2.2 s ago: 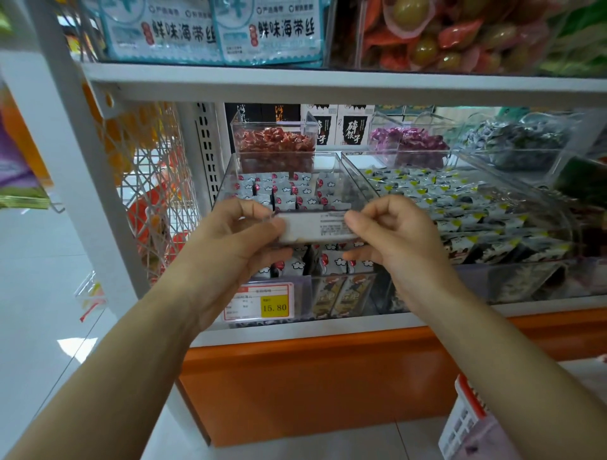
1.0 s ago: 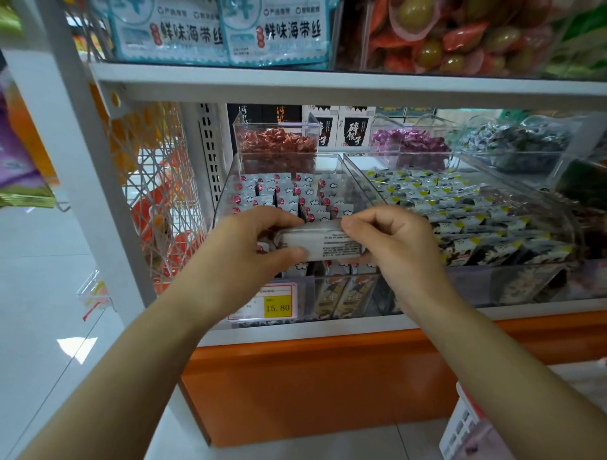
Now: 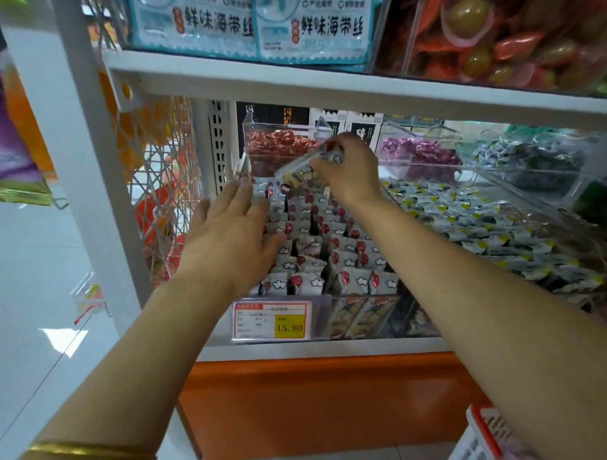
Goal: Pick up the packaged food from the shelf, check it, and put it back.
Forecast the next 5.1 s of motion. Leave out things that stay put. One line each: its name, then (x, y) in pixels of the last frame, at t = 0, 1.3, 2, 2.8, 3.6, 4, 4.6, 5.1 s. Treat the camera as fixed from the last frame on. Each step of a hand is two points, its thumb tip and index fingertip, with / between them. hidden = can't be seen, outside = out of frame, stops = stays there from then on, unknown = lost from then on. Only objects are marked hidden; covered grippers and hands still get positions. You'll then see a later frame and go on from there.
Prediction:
small white and yellow snack packet: hidden (275, 182) (341, 214) (346, 231) (349, 257) (351, 252) (345, 249) (341, 237)
left hand: (285, 225)/(269, 185) (288, 229)/(273, 206) (288, 209)/(301, 225) (304, 226)/(311, 227) (312, 236)/(325, 250) (331, 254)/(331, 220) (310, 230)/(326, 230) (308, 221)/(315, 232)
right hand: (312, 158)/(318, 149) (273, 165)/(275, 166) (390, 204)/(383, 211) (382, 227)/(380, 219) (373, 225)/(371, 242) (372, 225)/(371, 242) (382, 227)/(368, 242) (379, 219)/(373, 222)

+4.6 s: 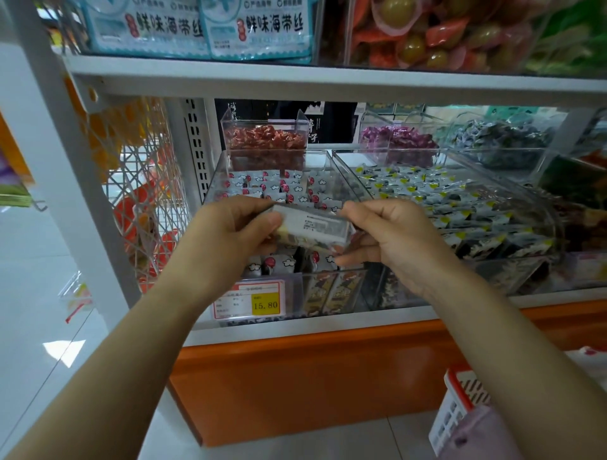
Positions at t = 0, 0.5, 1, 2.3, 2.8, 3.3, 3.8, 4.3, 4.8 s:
small white and yellow snack packet: (309, 229) (305, 218) (291, 159) hidden hidden hidden hidden hidden hidden
small white and yellow snack packet: hidden hidden hidden (254, 176) (284, 173) (311, 206) (308, 206) (307, 218) (318, 231)
left hand: (275, 213)/(290, 212) (273, 205)/(281, 215) (257, 210)/(240, 179) (268, 214)/(255, 203) (240, 182)/(230, 163) (254, 201)/(270, 214) (251, 200)/(248, 205) (266, 206)/(273, 202) (298, 227)/(295, 210)
right hand: (342, 206)/(330, 221) (339, 200)/(333, 202) (302, 152)/(307, 144) (253, 161)/(254, 163) (321, 148)/(323, 151) (359, 194)/(351, 201) (355, 203)/(348, 200) (335, 221)/(335, 196) (341, 206)/(340, 217)

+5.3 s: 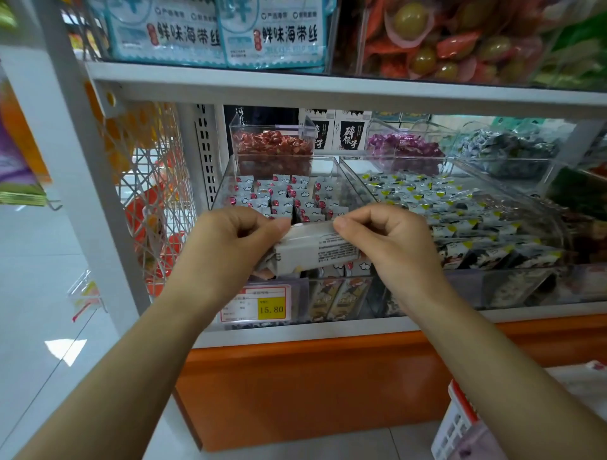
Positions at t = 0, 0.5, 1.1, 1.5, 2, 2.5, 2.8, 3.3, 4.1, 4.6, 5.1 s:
small white and yellow snack packet: (314, 248) (311, 211) (322, 158) (302, 159) (268, 169) hidden hidden hidden hidden hidden hidden
small white and yellow snack packet: (287, 269) (287, 269) (287, 269) (287, 269) (287, 269) (287, 269) (287, 269) (288, 267) (330, 230) (314, 239) (322, 243)
left hand: (287, 216)/(287, 242) (282, 206)/(294, 211) (292, 181)/(279, 185) (296, 191)/(273, 183) (289, 204)/(276, 189) (269, 210)/(263, 183) (266, 239)/(264, 211) (286, 279)/(267, 228) (292, 239)/(290, 215) (254, 226)/(272, 246) (275, 241)/(277, 242)
right hand: (333, 219)/(332, 229) (336, 211)/(333, 189) (330, 144)/(340, 150) (308, 143)/(323, 145) (265, 159)/(271, 150) (284, 159)/(274, 161) (302, 211)/(292, 206) (278, 254)/(282, 250) (380, 203)/(375, 210) (375, 253)/(364, 238) (377, 233)/(365, 228)

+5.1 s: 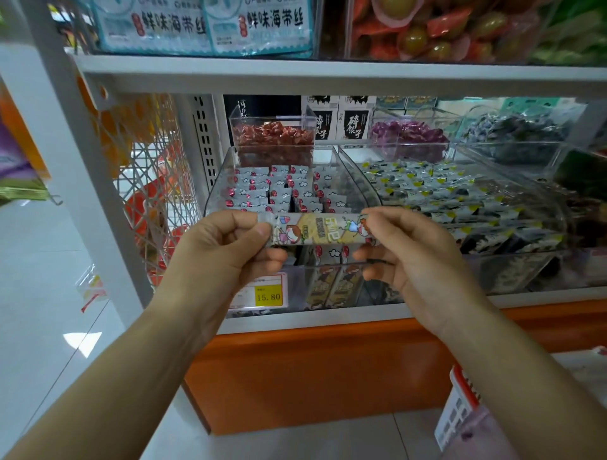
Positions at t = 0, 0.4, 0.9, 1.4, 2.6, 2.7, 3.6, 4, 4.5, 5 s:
small white and yellow snack packet: (315, 230) (321, 232) (336, 258) (326, 259) (332, 265) (327, 261) (312, 232) (279, 256) stops
small white and yellow snack packet: hidden hidden hidden hidden hidden hidden hidden hidden (286, 235) (308, 205)
left hand: (268, 228)/(270, 230) (285, 236)/(279, 227) (312, 269)/(313, 231) (307, 269)/(306, 242) (308, 264)/(308, 245) (300, 255)/(304, 236) (272, 244)/(285, 226) (257, 238)/(275, 221) (247, 236)/(270, 214) (254, 237)/(271, 218)
right hand: (370, 219)/(359, 214) (361, 224)/(366, 226) (357, 226)/(351, 229) (346, 237)/(343, 236) (348, 237)/(347, 256) (347, 235)/(341, 246) (316, 220)/(328, 197) (276, 247)/(275, 242) (275, 225)/(277, 222) (327, 171)/(330, 178)

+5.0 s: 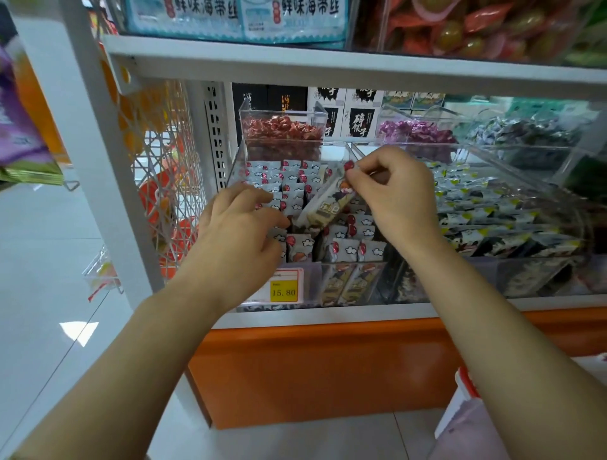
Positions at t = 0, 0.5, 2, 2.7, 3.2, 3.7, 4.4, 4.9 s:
small white and yellow snack packet: (325, 201) (330, 211) (329, 207) (327, 212) (338, 226) (338, 242) (332, 239) (331, 211)
left hand: (271, 231)/(288, 213) (288, 241)/(284, 242) (278, 197)/(285, 200) (294, 210)/(297, 199) (314, 230)/(317, 194) (314, 224)/(306, 232) (307, 229)/(311, 219) (287, 194)/(302, 194)
right hand: (348, 167)/(350, 174) (365, 173)/(368, 182) (378, 218)/(372, 214) (373, 203)/(368, 211) (362, 216)/(359, 210) (352, 218)/(353, 232) (360, 221)/(353, 230) (362, 201)/(351, 199)

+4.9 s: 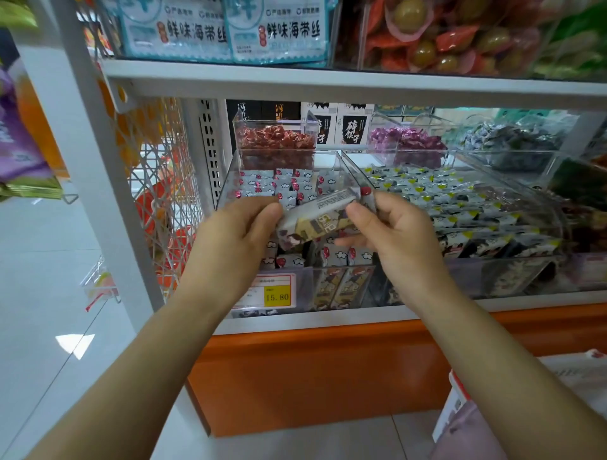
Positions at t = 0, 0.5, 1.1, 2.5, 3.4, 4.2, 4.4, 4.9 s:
small white and yellow snack packet: (320, 218) (295, 235) (293, 243) hidden hidden hidden hidden hidden
small white and yellow snack packet: hidden hidden (293, 227) (309, 218) (313, 219) (323, 231) (327, 240) (308, 248)
left hand: (277, 203)/(292, 202) (270, 235)/(278, 218) (269, 233)/(274, 217) (257, 203)/(271, 211) (261, 206)/(263, 210) (296, 231)/(297, 202) (302, 229)/(298, 219) (283, 224)/(277, 241)
right hand: (350, 207)/(339, 206) (283, 236)/(287, 214) (311, 199)/(292, 201) (358, 208)/(350, 204) (366, 201)/(360, 213) (347, 213)/(344, 221) (346, 214)/(343, 231) (334, 222)/(330, 234)

